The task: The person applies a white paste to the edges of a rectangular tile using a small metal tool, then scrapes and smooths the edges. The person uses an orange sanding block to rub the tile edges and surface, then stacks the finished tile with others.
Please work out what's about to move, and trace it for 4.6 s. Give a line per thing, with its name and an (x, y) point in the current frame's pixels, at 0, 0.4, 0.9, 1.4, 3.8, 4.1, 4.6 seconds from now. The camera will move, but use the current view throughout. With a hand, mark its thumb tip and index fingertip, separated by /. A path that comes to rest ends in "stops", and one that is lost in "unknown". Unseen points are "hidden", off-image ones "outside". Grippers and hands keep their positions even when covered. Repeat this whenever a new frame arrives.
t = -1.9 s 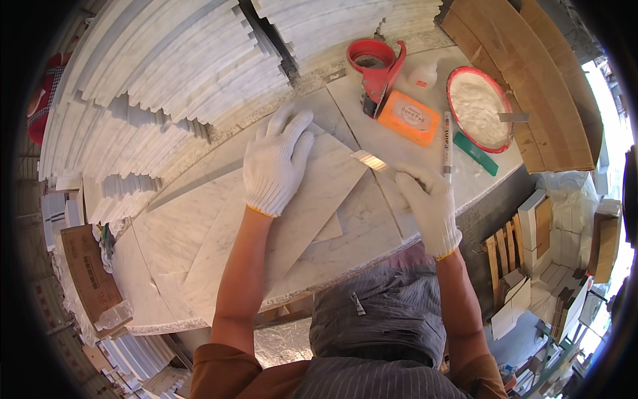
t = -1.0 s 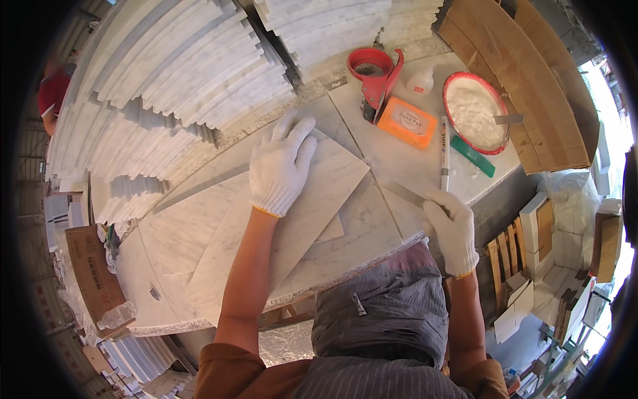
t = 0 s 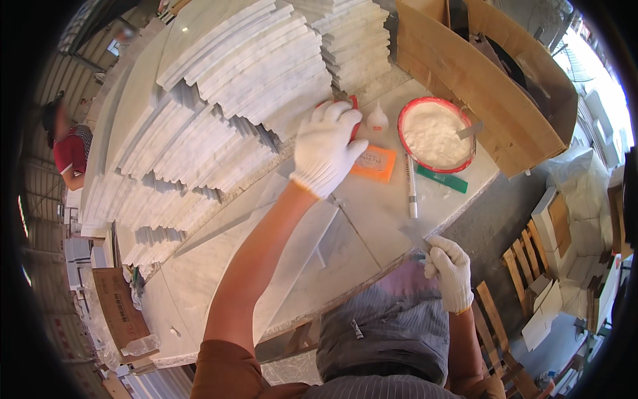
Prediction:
thin metal scraper blade: (417, 237) (434, 244) (424, 250) (414, 252) (418, 250) (417, 249) (422, 245)
small white glue bottle: (378, 120) (376, 115) (288, 172) (298, 203) (287, 169) (295, 148) (314, 148)
left hand: (360, 143)/(355, 120) (376, 124)/(372, 109) (296, 182)/(288, 158) (290, 211)/(295, 193) (290, 179)/(282, 163) (312, 155)/(305, 145) (314, 163)/(304, 139)
right hand: (435, 251)/(430, 241) (450, 250)/(445, 241) (441, 260)/(437, 251) (434, 262)/(429, 253) (435, 260)/(430, 250) (438, 260)/(432, 249) (439, 254)/(434, 244)

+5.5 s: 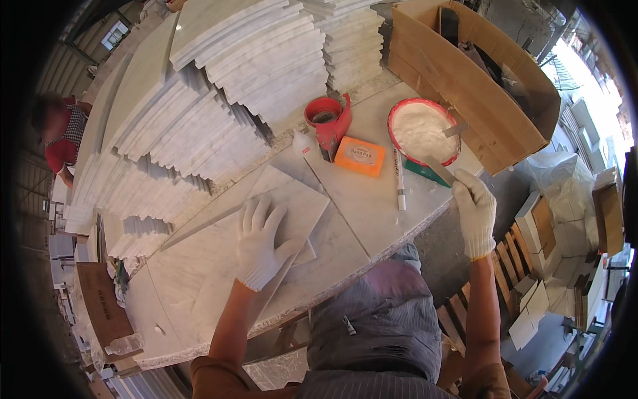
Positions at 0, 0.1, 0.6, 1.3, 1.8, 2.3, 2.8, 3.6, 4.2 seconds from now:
thin metal scraper blade: (443, 173) (438, 163) (423, 156) (358, 202) (351, 201) (355, 204) (406, 202) (414, 195) (367, 190)
left hand: (295, 244)/(280, 211) (295, 241)/(279, 210) (295, 240)/(279, 211) (297, 237)/(282, 208) (298, 237)/(281, 209) (297, 238)/(281, 208) (315, 230)/(297, 200) (306, 244)/(293, 220) (323, 261)/(316, 234)
right hand: (458, 183)/(454, 175) (450, 171)/(448, 163) (438, 160)/(434, 154) (376, 208)/(372, 200) (367, 207)/(364, 198) (372, 208)/(368, 199) (420, 214)/(416, 204) (426, 207)/(421, 193) (384, 202)/(379, 190)

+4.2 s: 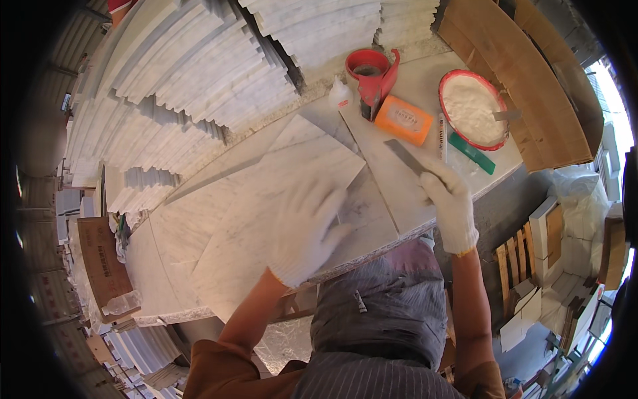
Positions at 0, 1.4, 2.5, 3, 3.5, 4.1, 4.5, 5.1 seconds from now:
thin metal scraper blade: (408, 159) (348, 156) (349, 158) (385, 188) (372, 221) (380, 228) stops
thin metal scraper blade: (506, 115) (506, 115) (506, 115) (506, 115) (506, 115) (506, 115) (518, 113) (410, 216)
left hand: (350, 232)/(347, 201) (325, 230)/(323, 202) (325, 228)/(322, 202) (337, 236)/(329, 211) (383, 246)/(385, 238) (372, 249)/(374, 245) (374, 248)/(373, 244) (382, 238)/(382, 233)
right hand: (426, 176)/(420, 161) (373, 158)/(365, 149) (374, 166)/(368, 155) (400, 212)/(397, 189) (393, 245)/(398, 220) (515, 124)/(521, 102) (534, 125)/(531, 116) (420, 236)/(425, 219)

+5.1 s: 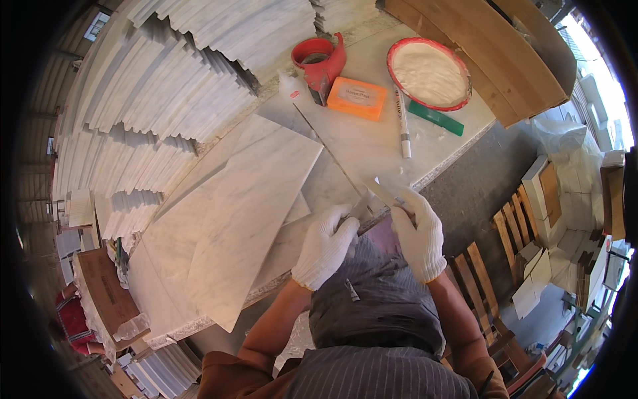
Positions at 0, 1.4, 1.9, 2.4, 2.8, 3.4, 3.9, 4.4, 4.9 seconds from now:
thin metal scraper blade: (358, 208) (360, 211) (363, 206) (370, 197) (373, 196) (357, 202) (377, 168) (401, 125) (426, 76)
thin metal scraper blade: (384, 194) (375, 194) (377, 190) (371, 211) (373, 202) (361, 198) (362, 195) (394, 178) (438, 203)
left hand: (356, 219)/(357, 214) (357, 219)/(356, 222) (356, 218)/(356, 221) (351, 223)/(354, 213) (352, 223)/(354, 213) (339, 222)/(337, 218) (332, 208)/(330, 205) (340, 196)/(339, 193) (383, 77)/(377, 72)
right hand: (397, 211)/(399, 194) (390, 214)/(384, 197) (386, 216)/(384, 200) (395, 223)/(390, 205) (394, 225)/(387, 206) (380, 226)/(377, 206) (370, 225)/(367, 204) (404, 201)/(404, 173) (446, 224)/(446, 199)

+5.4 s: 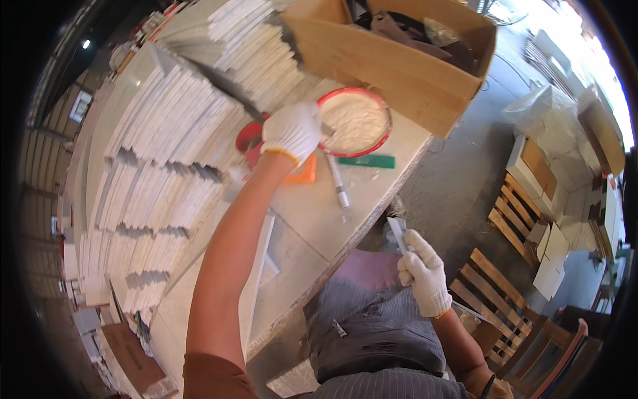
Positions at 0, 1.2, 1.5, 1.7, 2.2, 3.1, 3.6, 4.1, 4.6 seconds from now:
white marble tile: (244, 284) (233, 269) (234, 269) (227, 266) (214, 272) (226, 277) (228, 281) (228, 275) (228, 276)
thin metal scraper blade: (399, 235) (358, 257) (350, 254) (348, 237) (250, 205) (237, 226) (243, 233) (241, 221) (248, 226)
left hand: (316, 115)/(312, 118) (266, 317)/(238, 289) (256, 313)/(238, 287) (240, 315)/(229, 289) (203, 328)/(194, 309) (213, 331)/(203, 317) (217, 330)/(208, 322) stops
right hand: (408, 256)/(408, 236) (357, 270)/(351, 271) (351, 269)/(345, 271) (348, 256)/(343, 260) (268, 222)/(264, 208) (260, 236)/(245, 228) (265, 240)/(252, 233) (264, 229)/(253, 221) (269, 236)/(258, 229)

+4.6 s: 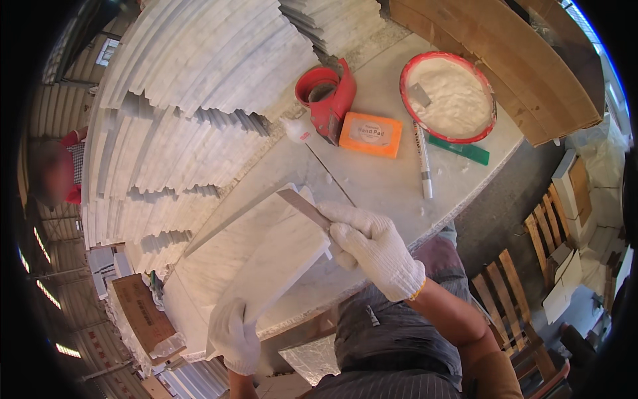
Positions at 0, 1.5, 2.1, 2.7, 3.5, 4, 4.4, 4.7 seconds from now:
white marble tile: (267, 259) (252, 257) (246, 272) (238, 282) (241, 282) (246, 286) (272, 295) (291, 286)
thin metal scraper blade: (304, 207) (399, 174) (285, 226) (289, 277) (281, 273) (320, 289) (392, 264) (401, 262)
left hand: (248, 316)/(237, 301) (228, 297)/(219, 286) (223, 291)/(215, 280) (234, 293)/(220, 283) (234, 292)/(222, 284) (231, 294)/(222, 288) (251, 324)/(253, 307) (284, 318)/(288, 300)
right hand: (333, 227)/(316, 211) (408, 208)/(389, 177) (317, 213)/(295, 207) (304, 249)/(288, 250) (312, 247)/(289, 243) (355, 266)/(330, 257) (407, 285)/(397, 282) (406, 282)/(398, 279)

